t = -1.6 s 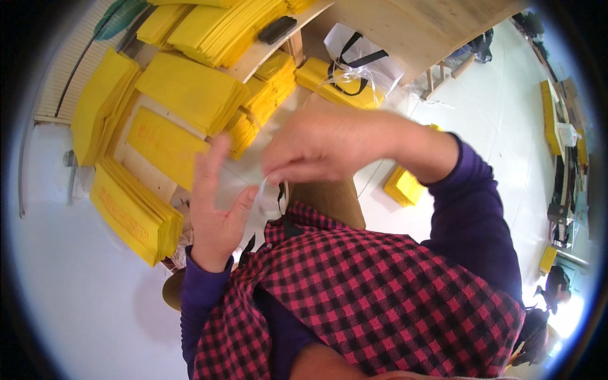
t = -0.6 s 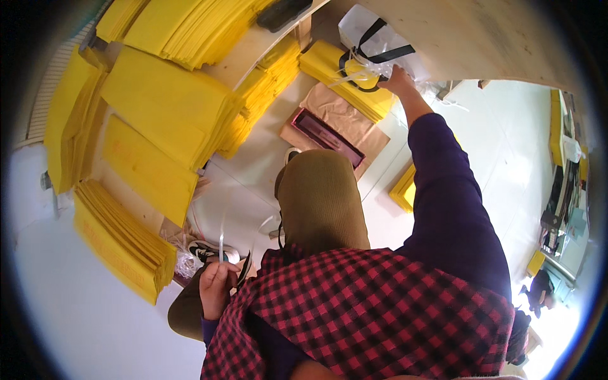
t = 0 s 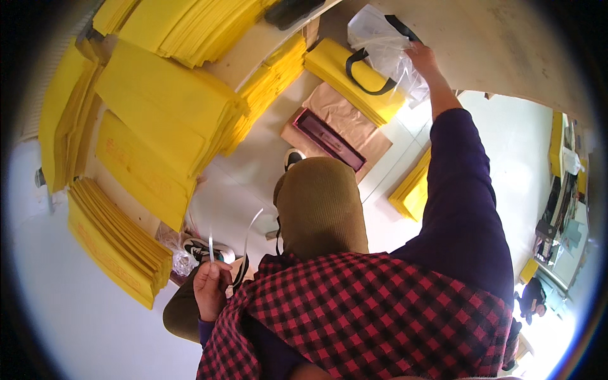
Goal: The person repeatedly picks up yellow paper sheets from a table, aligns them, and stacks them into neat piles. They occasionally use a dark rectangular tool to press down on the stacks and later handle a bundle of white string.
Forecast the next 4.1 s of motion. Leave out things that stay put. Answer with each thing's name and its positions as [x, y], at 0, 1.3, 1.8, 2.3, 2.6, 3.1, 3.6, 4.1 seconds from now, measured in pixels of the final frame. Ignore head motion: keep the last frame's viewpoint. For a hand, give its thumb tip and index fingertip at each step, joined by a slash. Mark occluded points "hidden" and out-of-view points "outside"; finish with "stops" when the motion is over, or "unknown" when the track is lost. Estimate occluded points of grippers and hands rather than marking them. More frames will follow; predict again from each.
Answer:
bundle of long white plastic strings: [394, 63] [193, 326] [175, 317] [183, 318] [189, 327] [177, 270] [204, 243] [209, 240]
tangled clump of white plastic strings: [181, 259] [181, 259] [181, 259] [181, 259] [181, 259] [181, 259] [183, 260] [196, 250]
left hand: [212, 265]/[227, 270] [233, 379]/[207, 353] [181, 360]/[173, 348] [174, 358]/[166, 354] [186, 350]/[181, 344] [177, 338]/[174, 326] [198, 263]/[198, 262] [205, 244]/[204, 245]
right hand: [403, 49]/[407, 41] outside/[186, 375] outside/[156, 350] [181, 354]/[159, 335] [192, 336]/[181, 321] [193, 334]/[179, 320] [190, 322]/[190, 314] [188, 323]/[189, 319]

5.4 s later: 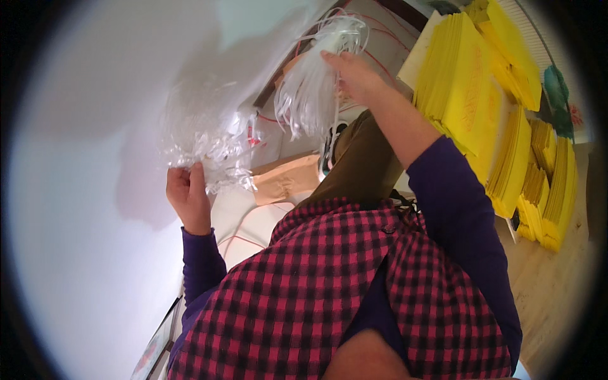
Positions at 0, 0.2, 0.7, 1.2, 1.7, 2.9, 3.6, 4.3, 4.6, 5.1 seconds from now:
bundle of long white plastic strings: [313, 81] [302, 93] [334, 89] stops
tangled clump of white plastic strings: [204, 133] [214, 132] [314, 153] [496, 220] [520, 304] hidden hidden hidden hidden hidden
white plastic strip: hidden hidden [348, 221] [431, 190] [470, 191] [489, 250] [393, 154] [395, 83] [407, 72] [397, 78]
left hand: [196, 162]/[195, 171] [216, 156]/[210, 165] [273, 157]/[278, 131] [426, 187]/[419, 156] [476, 197]/[465, 191] [486, 242]/[483, 239] [361, 137]/[356, 141] [397, 77]/[383, 77] [407, 69]/[394, 65] [390, 69]/[381, 61]
right hand: [324, 60]/[328, 62] [317, 73]/[327, 53] [331, 237]/[309, 96] [492, 235]/[511, 214] [516, 303]/[518, 310] [479, 266]/[476, 250] [444, 171]/[436, 172] [450, 142]/[443, 135] [456, 141]/[447, 136] [463, 125]/[457, 126]

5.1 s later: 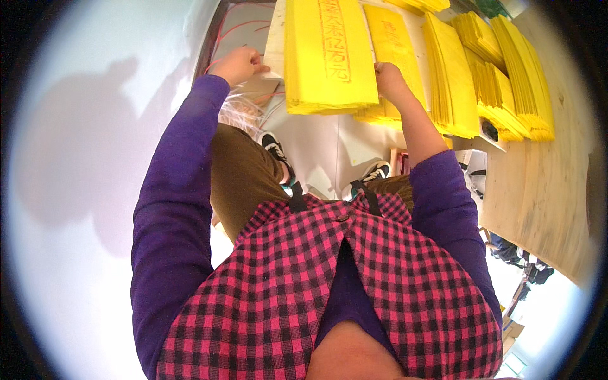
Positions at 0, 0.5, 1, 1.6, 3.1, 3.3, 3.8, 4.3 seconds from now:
white plastic strip: [274, 73] [272, 78] [262, 159] [262, 157] [262, 79] [263, 91] [274, 72] [269, 68]
stack of yellow paper with red printed characters: [331, 47] [331, 47] [331, 47] [330, 42] [327, 62] stops
left hand: [264, 69]/[252, 67] [253, 85]/[261, 79] [271, 67]/[288, 89] [298, 61]/[297, 79] [259, 104]/[257, 107] [256, 88]/[253, 90] [267, 66]/[258, 64] [258, 68]/[251, 68]
right hand: [369, 71]/[364, 76] [375, 74]/[367, 74] [365, 100]/[353, 101] [369, 75]/[353, 87] [354, 101]/[346, 107] [359, 102]/[352, 110] [378, 63]/[377, 77] [367, 49]/[362, 59]

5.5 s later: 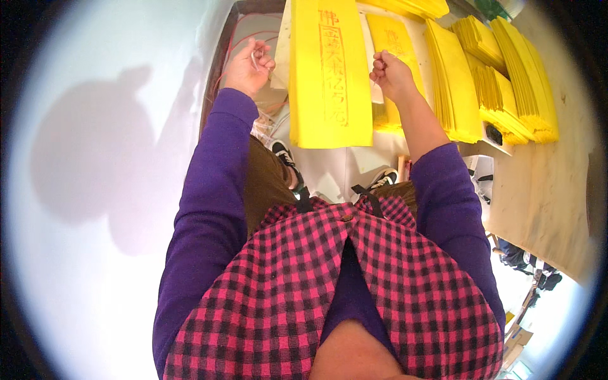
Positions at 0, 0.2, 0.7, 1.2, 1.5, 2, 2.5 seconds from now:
white plastic strip: [271, 72] [267, 77] [280, 102] [274, 140] [271, 165] [269, 172] hidden
stack of yellow paper with red printed characters: [331, 71] [331, 71] [331, 71] [328, 74] [328, 83] [321, 89] [311, 96]
left hand: [248, 41]/[255, 46] [252, 53]/[259, 54] [276, 82]/[287, 96] [288, 97]/[295, 99] [279, 102]/[283, 108] [275, 105]/[282, 112] [266, 105]/[272, 101]
right hand: [384, 52]/[376, 58] [386, 59]/[377, 67] [364, 88]/[358, 101] [355, 99]/[348, 113] [355, 113]/[348, 125] [348, 117]/[338, 128] [339, 118]/[330, 118]

